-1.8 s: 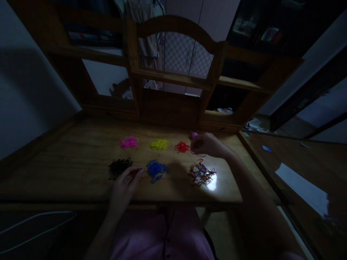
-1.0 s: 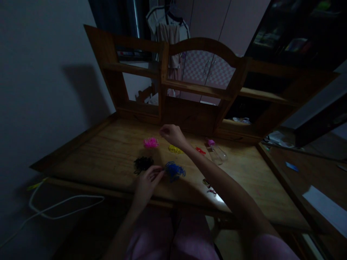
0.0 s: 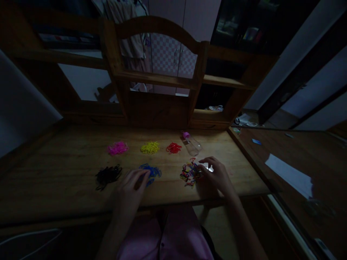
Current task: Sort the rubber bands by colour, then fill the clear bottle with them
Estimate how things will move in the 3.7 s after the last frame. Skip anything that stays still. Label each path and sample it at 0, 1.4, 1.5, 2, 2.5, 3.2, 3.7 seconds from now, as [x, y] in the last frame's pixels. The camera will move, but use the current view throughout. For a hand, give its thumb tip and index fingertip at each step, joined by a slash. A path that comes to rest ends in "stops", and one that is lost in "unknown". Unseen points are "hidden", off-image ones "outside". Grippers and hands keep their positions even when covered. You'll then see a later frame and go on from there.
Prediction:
yellow rubber band: hidden hidden hidden hidden [209, 164] [206, 165] [199, 161]
left hand: [149, 176]/[149, 173] [134, 178]/[135, 176] [134, 179]/[135, 176] [135, 179]/[135, 178] [135, 179]/[136, 177] [136, 179]/[136, 177] [149, 174]/[150, 171]
right hand: [202, 165]/[200, 163] [210, 171]/[206, 164] [207, 173]/[200, 166] [204, 169]/[202, 168] [212, 164]/[211, 163] [207, 166]/[208, 167] [200, 162]/[201, 161]

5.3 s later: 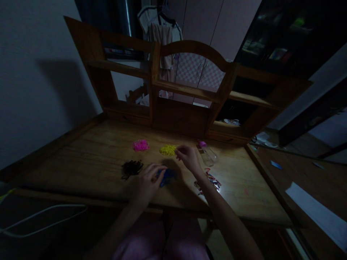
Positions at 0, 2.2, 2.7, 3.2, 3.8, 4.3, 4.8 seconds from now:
pink rubber band: hidden hidden hidden [227, 189] [217, 190] [208, 191] [140, 145]
yellow rubber band: hidden hidden hidden [227, 189] [220, 189] [216, 189] [208, 186]
right hand: [176, 152]/[175, 153] [226, 184]/[224, 186] [231, 186]/[228, 183] [233, 187]/[231, 188] [225, 193]/[221, 190] [222, 194]/[217, 188] [211, 187]/[212, 184]

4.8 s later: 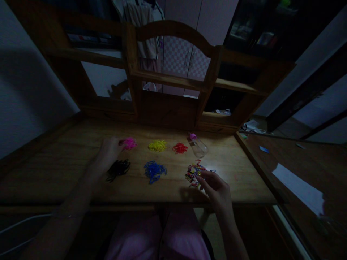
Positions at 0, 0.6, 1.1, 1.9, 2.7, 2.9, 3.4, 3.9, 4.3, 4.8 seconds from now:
yellow rubber band: [197, 177] [169, 141] hidden hidden hidden hidden hidden hidden hidden hidden
red rubber band: hidden hidden hidden [212, 176] [192, 177] [188, 158] [182, 155] stops
left hand: [127, 142]/[126, 141] [158, 172]/[156, 173] [153, 176]/[149, 175] [154, 177]/[149, 177] [191, 179]/[191, 179] [184, 179]/[185, 180] [187, 182]/[187, 185] [194, 182]/[194, 183] [193, 183]/[194, 185] [198, 180]/[200, 179]
right hand: [199, 178]/[200, 175] [171, 140]/[171, 138] [215, 176]/[210, 171] [219, 175]/[217, 173] [197, 177]/[195, 176] [192, 157]/[191, 157] [210, 163]/[207, 161] [211, 182]/[209, 183] [209, 180]/[207, 180] [217, 183]/[215, 183]

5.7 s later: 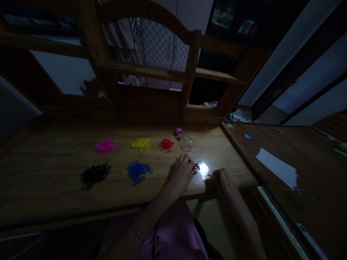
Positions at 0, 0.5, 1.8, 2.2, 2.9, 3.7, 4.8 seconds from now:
red rubber band: [210, 176] [211, 176] [170, 143] hidden hidden hidden hidden
yellow rubber band: hidden hidden hidden hidden hidden [192, 176] [148, 138]
left hand: [198, 171]/[195, 169] [195, 178]/[195, 176] [137, 143]/[138, 138] [155, 171]/[158, 170] [183, 177]/[185, 178] [179, 171]/[179, 173] [165, 181]/[169, 181]
right hand: [215, 178]/[213, 178] [215, 178]/[214, 178] [173, 144]/[171, 144] [195, 142]/[192, 141] [205, 177]/[203, 174] [193, 178]/[189, 178] [149, 134]/[147, 135]

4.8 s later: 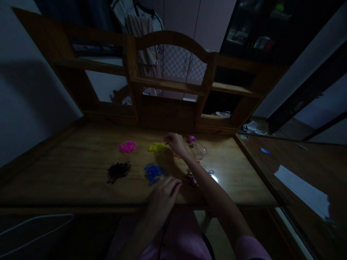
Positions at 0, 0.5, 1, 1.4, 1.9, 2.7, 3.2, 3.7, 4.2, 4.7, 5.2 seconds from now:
black rubber band: hidden hidden [183, 181] [169, 179] hidden hidden hidden hidden hidden hidden hidden
left hand: [179, 184]/[183, 185] [184, 185]/[190, 184] [180, 179]/[184, 178] [167, 181]/[169, 180] unknown
right hand: [166, 139]/[164, 140] [196, 156]/[192, 155] [202, 184]/[200, 184] [185, 175]/[182, 175] [183, 170]/[180, 171] [191, 173]/[188, 171] [192, 169]/[188, 167] [196, 169]/[194, 169] [187, 172]/[186, 173] [185, 176]/[186, 174] [188, 175]/[188, 173]

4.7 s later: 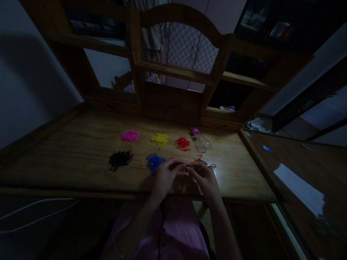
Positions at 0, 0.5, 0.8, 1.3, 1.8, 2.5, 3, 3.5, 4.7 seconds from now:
black rubber band: [185, 169] [185, 166] [173, 168] [144, 158] [123, 130] [118, 154] hidden hidden hidden
yellow rubber band: [187, 168] [189, 166] [187, 166] [162, 137] hidden hidden hidden hidden hidden
left hand: [185, 165]/[185, 165] [183, 163]/[182, 162] [171, 165]/[170, 164] [143, 158]/[142, 156] [125, 130]/[125, 130] [118, 152]/[117, 152] unknown
right hand: [189, 168]/[189, 167] [192, 167]/[191, 165] [190, 164]/[190, 162] [165, 137]/[162, 136] [182, 145]/[180, 146] [204, 163]/[202, 163] [197, 168]/[193, 164] [192, 165]/[191, 166] [194, 161]/[192, 160]

